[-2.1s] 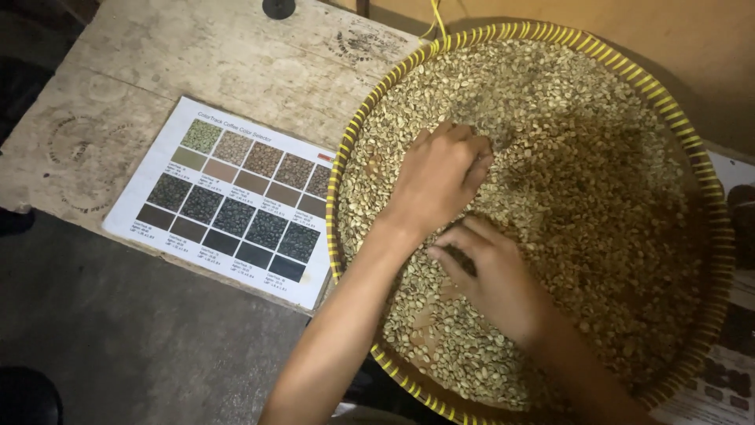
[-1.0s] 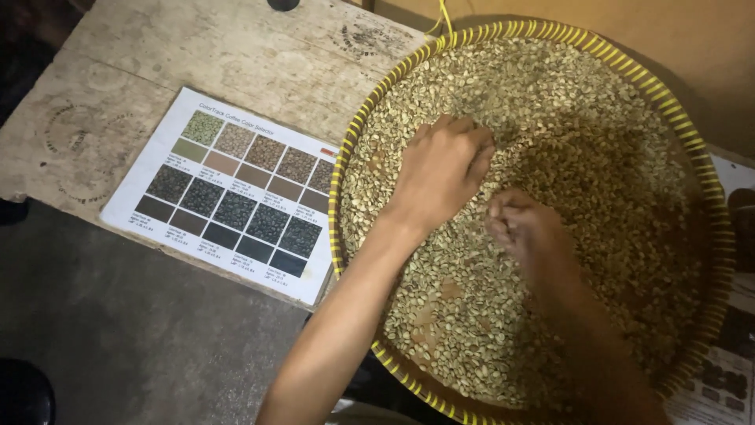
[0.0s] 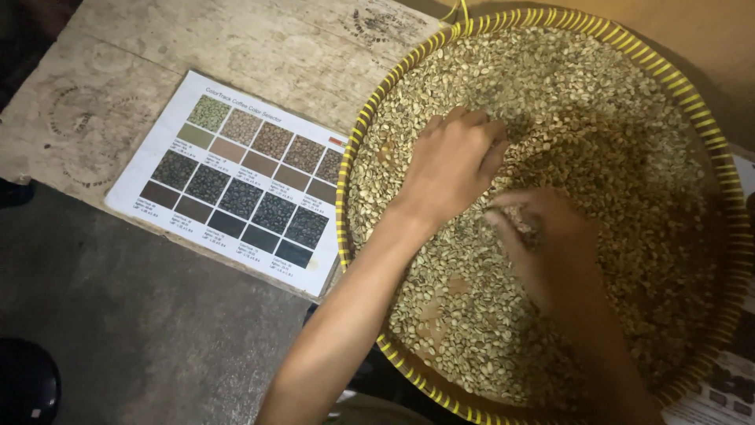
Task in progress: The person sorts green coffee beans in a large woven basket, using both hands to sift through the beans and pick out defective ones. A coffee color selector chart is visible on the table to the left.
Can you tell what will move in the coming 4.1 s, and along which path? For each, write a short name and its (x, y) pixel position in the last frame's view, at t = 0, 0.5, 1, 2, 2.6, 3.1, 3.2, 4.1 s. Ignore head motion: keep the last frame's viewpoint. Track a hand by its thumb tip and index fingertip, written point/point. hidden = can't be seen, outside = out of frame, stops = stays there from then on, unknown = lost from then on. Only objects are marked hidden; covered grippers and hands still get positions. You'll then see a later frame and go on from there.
left hand: (498, 157)/(502, 151) (502, 147)/(495, 165) (501, 146)/(497, 163) (510, 169)/(499, 181) (511, 193)/(511, 179) (506, 243)/(527, 222) (509, 243)/(525, 225) (507, 201)/(527, 213)
right hand: (488, 216)/(494, 205) (434, 283)/(433, 280) (482, 261)/(482, 284) (494, 345)/(488, 338) (601, 337)/(614, 313) (553, 344)/(555, 311) (563, 341)/(568, 311) (546, 352)/(546, 337)

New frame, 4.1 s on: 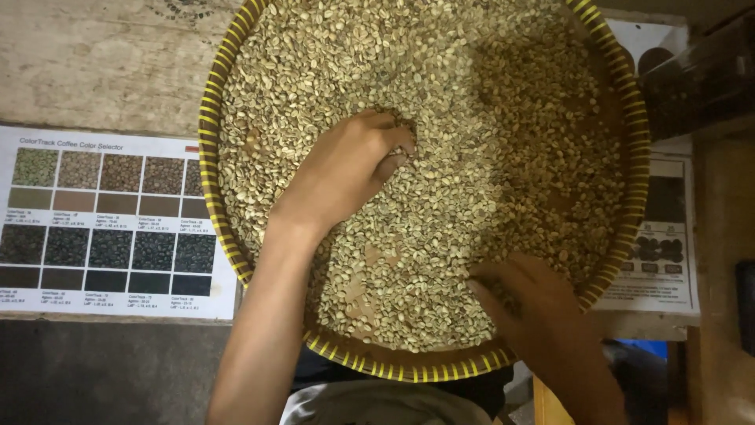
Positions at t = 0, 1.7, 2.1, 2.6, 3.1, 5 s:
left hand: (387, 155)/(411, 161) (460, 217)/(464, 187) (490, 251)/(509, 217) (380, 149)/(386, 109) (339, 139)/(391, 132) (451, 181)/(471, 176)
right hand: (475, 292)/(473, 278) (686, 224)/(641, 225) outside (558, 140)/(565, 106) (404, 267)/(379, 219) (508, 115)/(497, 75)

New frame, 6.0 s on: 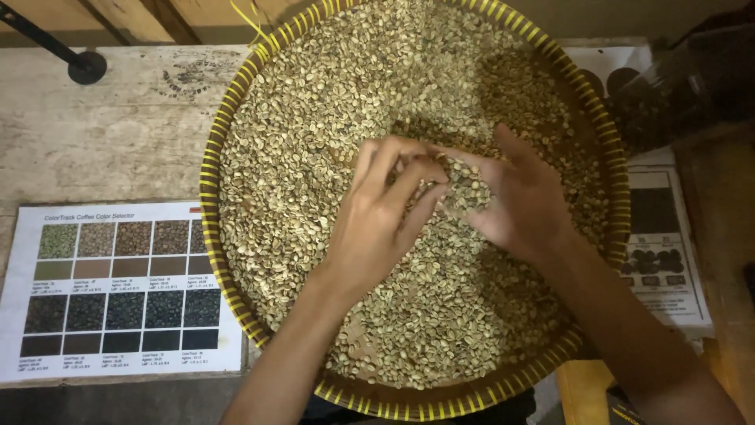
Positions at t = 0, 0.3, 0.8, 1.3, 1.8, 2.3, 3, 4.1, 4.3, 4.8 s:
left hand: (448, 186)/(443, 177) (448, 193)/(456, 190) (442, 200)/(445, 196) (432, 180)/(440, 175) (428, 188)/(436, 173) (435, 186)/(440, 179) (436, 193)/(437, 187) (380, 178)/(394, 174) stops
right hand: (449, 199)/(453, 146) (450, 206)/(454, 163) (441, 221)/(437, 163) (436, 187)/(428, 168) (429, 193)/(446, 166) (437, 188)/(457, 179) (431, 198)/(445, 185) (456, 134)/(453, 126) (454, 124)/(453, 120) (442, 144)/(438, 136)

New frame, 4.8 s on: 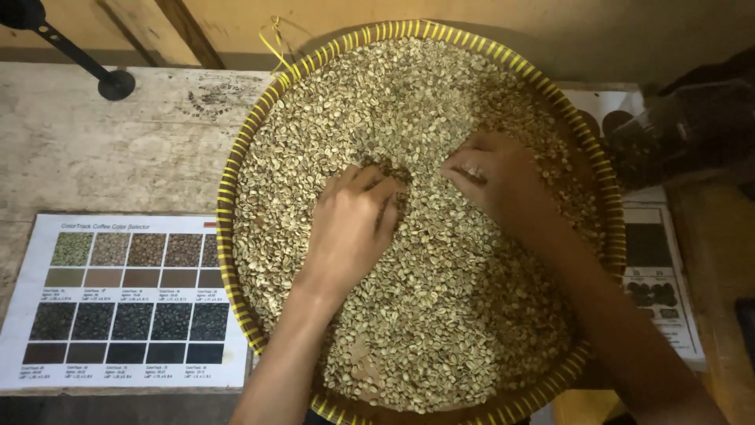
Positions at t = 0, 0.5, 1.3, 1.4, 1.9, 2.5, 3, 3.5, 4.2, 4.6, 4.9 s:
left hand: (387, 205)/(404, 200) (390, 207)/(405, 203) (427, 245)/(446, 222) (450, 283)/(470, 256) (381, 228)/(388, 207) (348, 284)/(343, 230) (318, 268)/(339, 232) (334, 264)/(340, 231) (338, 268)/(341, 237) (335, 267)/(340, 240) (335, 269)/(338, 243)
right hand: (448, 173)/(444, 165) (446, 180)/(453, 170) outside outside (477, 294)/(469, 270) (477, 241)/(465, 204) (468, 317)/(464, 327) (451, 333)/(461, 329) (389, 350)/(379, 333) (375, 342)/(376, 341) (463, 325)/(468, 326)

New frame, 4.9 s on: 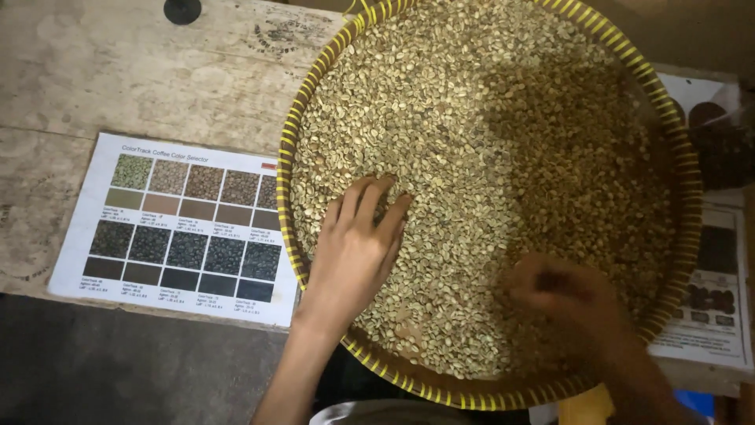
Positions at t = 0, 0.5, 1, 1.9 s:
left hand: (398, 224)/(406, 197) (407, 224)/(412, 198) (427, 240)/(431, 229) (428, 233)/(424, 192)
right hand: (519, 298)/(524, 300) (530, 262)/(524, 285) (517, 241)/(513, 231) (708, 195)/(720, 202)

